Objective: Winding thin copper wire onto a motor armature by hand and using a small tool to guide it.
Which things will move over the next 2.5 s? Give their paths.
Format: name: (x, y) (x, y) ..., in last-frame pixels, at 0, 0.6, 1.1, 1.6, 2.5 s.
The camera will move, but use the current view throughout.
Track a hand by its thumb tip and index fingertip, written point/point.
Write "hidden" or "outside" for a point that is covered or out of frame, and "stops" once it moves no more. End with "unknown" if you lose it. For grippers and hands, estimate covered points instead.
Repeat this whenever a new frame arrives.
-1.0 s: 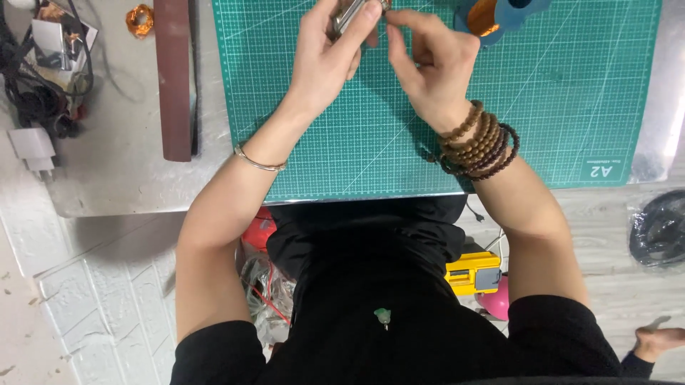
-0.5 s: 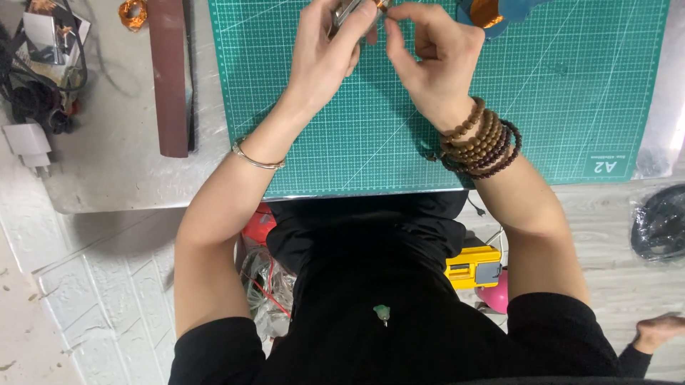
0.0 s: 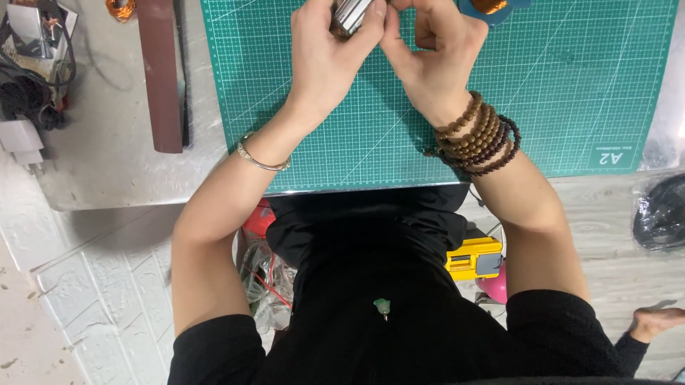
metal motor armature with copper windings: (351, 13) outside outside outside outside
left hand: (380, 3)/(367, 10) outside (382, 14)/outside (384, 14)/outside (371, 4)/(372, 5)
right hand: (386, 7)/(391, 10) (393, 0)/outside outside/(400, 5) outside/(403, 1) (400, 9)/(395, 15)

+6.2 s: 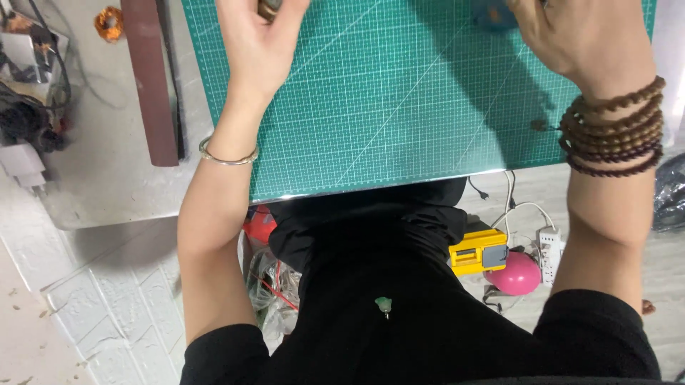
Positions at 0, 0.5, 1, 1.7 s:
metal motor armature with copper windings: (270, 7) outside outside (306, 2)
left hand: outside outside outside (327, 1)/(320, 7)

